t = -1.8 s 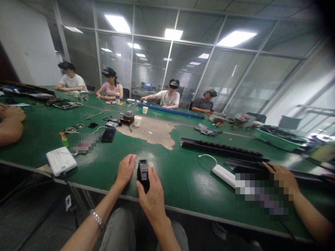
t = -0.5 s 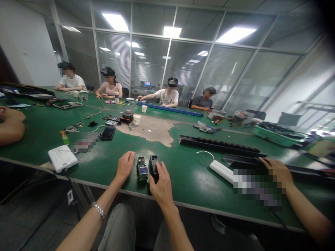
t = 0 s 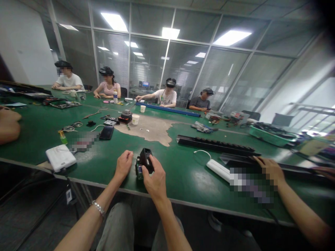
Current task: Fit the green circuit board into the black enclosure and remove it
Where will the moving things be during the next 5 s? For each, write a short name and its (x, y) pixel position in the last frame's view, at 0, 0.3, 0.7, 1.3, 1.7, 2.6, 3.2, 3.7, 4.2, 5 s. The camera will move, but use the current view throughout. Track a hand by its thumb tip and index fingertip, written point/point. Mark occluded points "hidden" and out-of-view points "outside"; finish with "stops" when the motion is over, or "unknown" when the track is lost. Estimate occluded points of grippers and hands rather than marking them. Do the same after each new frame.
black plastic enclosure: (147, 160) (141, 163) (140, 168) (142, 167) (141, 166) (154, 165) (157, 165) (143, 160) (140, 164) (141, 163)
right hand: (146, 167)/(151, 155) (140, 169)/(144, 157) (139, 175)/(145, 162) (140, 173)/(146, 161) (140, 172)/(146, 160) (153, 171)/(159, 160) (156, 169)/(162, 160) (142, 164)/(148, 154) (139, 169)/(145, 158) (140, 169)/(144, 157)

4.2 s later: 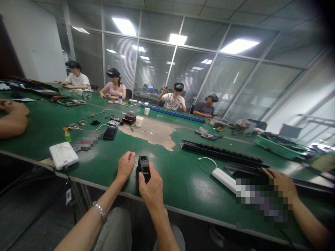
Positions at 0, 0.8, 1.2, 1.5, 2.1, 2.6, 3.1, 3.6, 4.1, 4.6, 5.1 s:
black plastic enclosure: (144, 168) (145, 167) (156, 168) (156, 171) (156, 170) (149, 163) (143, 169) (144, 172) (152, 161) (155, 170) (155, 170)
right hand: (142, 173)/(149, 161) (144, 173)/(149, 161) (157, 173)/(162, 164) (156, 177)/(160, 165) (157, 177)/(161, 166) (149, 169)/(154, 159) (142, 175)/(147, 163) (143, 180)/(150, 167) (150, 170)/(158, 158) (156, 177)/(161, 165) (156, 177)/(162, 166)

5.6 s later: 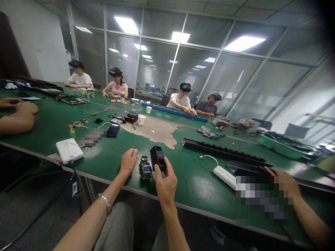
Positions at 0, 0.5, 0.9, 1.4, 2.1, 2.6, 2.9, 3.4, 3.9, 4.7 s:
black plastic enclosure: (158, 158) (146, 164) (145, 169) (147, 165) (158, 167) (157, 168) (159, 162) (147, 163) (145, 169) (155, 157)
right hand: (158, 166)/(165, 157) (145, 167)/(151, 157) (144, 177)/(151, 164) (146, 170)/(151, 160) (159, 173)/(164, 163) (158, 174)/(163, 164) (159, 168)/(164, 160) (146, 167)/(153, 158) (144, 175)/(151, 164) (155, 163)/(160, 153)

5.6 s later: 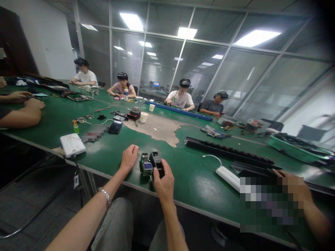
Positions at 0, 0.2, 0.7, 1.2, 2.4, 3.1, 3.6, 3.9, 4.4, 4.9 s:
black plastic enclosure: (157, 164) (157, 164) (154, 156) (145, 160) (155, 154) (157, 165) (157, 157) (147, 158) (145, 162) (145, 165)
right hand: (158, 168)/(162, 159) (157, 169)/(162, 160) (157, 161)/(161, 154) (144, 164)/(149, 156) (154, 160)/(161, 150) (158, 170)/(163, 159) (157, 163)/(162, 155) (146, 162)/(151, 154) (144, 169)/(149, 158) (143, 170)/(149, 159)

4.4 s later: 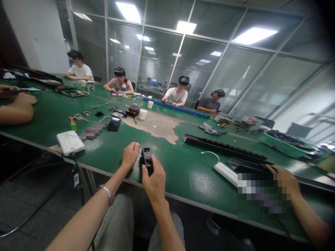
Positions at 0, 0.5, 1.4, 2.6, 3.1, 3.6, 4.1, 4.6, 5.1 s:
black plastic enclosure: (147, 160) (147, 162) (159, 160) (147, 158) (146, 163) (146, 161) (161, 154) (159, 160) (160, 162)
right hand: (147, 166)/(152, 155) (145, 168)/(152, 157) (159, 165)/(164, 156) (147, 164)/(152, 154) (145, 171)/(152, 157) (145, 166)/(151, 156) (160, 159)/(166, 150) (159, 165)/(163, 156) (160, 164)/(165, 157)

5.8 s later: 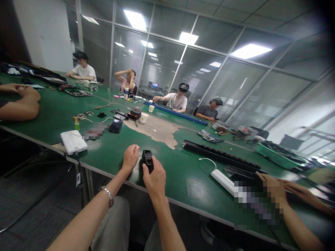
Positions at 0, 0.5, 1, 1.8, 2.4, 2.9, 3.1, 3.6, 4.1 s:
black plastic enclosure: (148, 161) (146, 163) (155, 150) (161, 160) (150, 154) (145, 161) (146, 161) (161, 152) (159, 162)
right hand: (147, 165)/(152, 156) (144, 167)/(150, 158) (154, 157)/(161, 149) (160, 165)/(165, 157) (149, 158)/(155, 150) (144, 167)/(151, 157) (144, 166)/(151, 156) (159, 157)/(166, 149) (159, 166)/(167, 157)

